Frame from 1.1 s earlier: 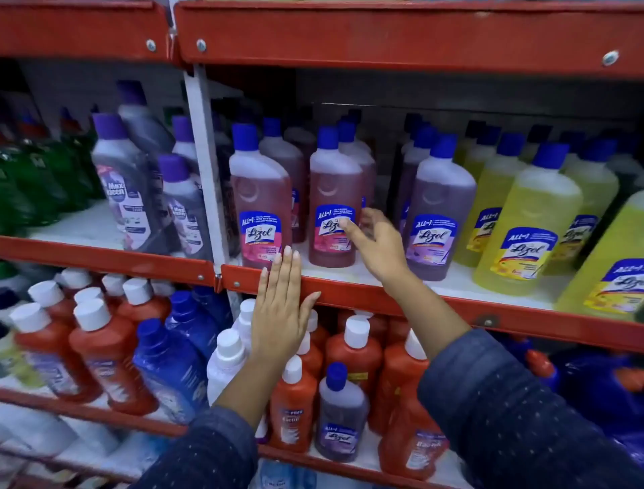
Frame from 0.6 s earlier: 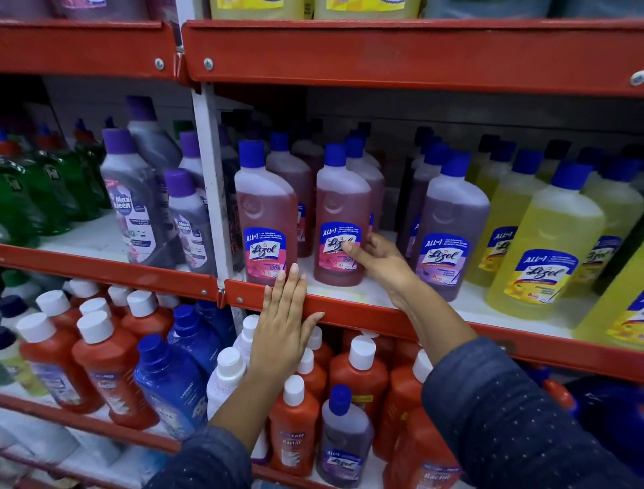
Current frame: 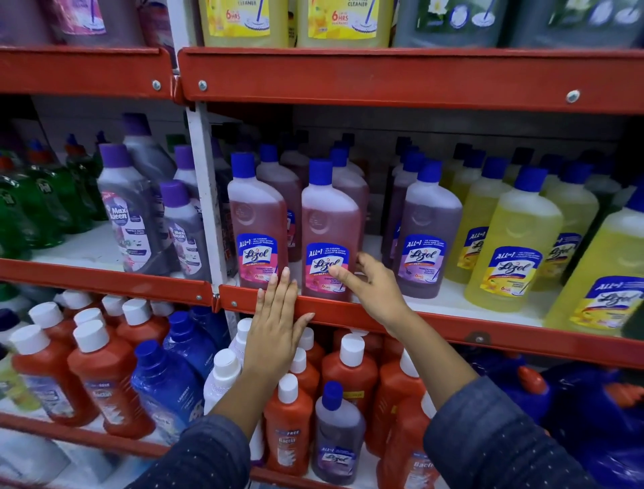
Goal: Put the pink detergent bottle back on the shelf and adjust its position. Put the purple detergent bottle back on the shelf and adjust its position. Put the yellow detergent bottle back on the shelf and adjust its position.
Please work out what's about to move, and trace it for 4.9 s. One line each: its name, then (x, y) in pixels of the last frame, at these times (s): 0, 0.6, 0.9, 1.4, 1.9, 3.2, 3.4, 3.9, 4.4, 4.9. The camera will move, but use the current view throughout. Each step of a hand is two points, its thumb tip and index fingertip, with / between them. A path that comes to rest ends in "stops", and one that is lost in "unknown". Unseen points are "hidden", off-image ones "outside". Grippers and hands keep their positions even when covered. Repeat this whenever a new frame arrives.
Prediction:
yellow Lizol detergent bottle: (516, 244) (516, 244) (516, 244) (516, 244) (517, 242) (528, 256) stops
left hand: (311, 308)/(293, 278) (310, 308)/(293, 280) (311, 308)/(293, 280) (312, 308)/(294, 282) (312, 310)/(295, 284) (323, 306)/(299, 275) (310, 268)/(297, 251) (313, 262)/(320, 262) (322, 266)/(320, 254) (407, 268)/(400, 251)
right hand: (331, 267)/(337, 256) (430, 274)/(451, 258) (425, 254)/(430, 246) (433, 277)/(428, 262) (479, 254)/(557, 244) (453, 296)/(502, 270) (365, 278)/(379, 256) (342, 271)/(360, 255) (381, 272)/(398, 253) (432, 275)/(443, 266)

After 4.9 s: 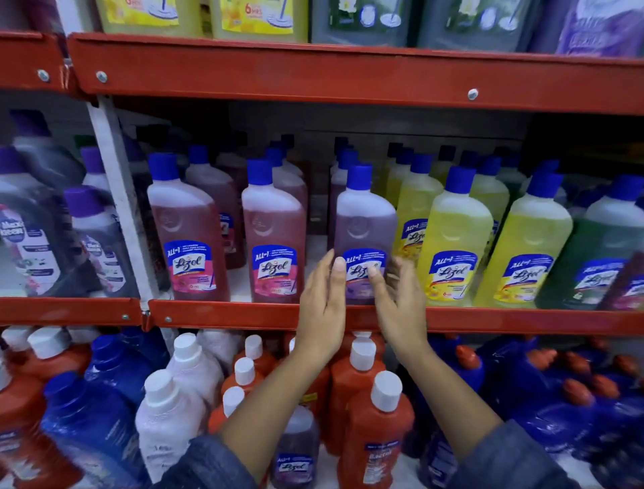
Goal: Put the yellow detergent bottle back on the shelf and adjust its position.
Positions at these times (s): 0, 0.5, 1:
left hand: (342, 263)/(338, 247) (350, 269)/(343, 252) (449, 253)/(428, 247)
right hand: (370, 268)/(381, 259) (394, 268)/(404, 254) (469, 261)/(471, 253)

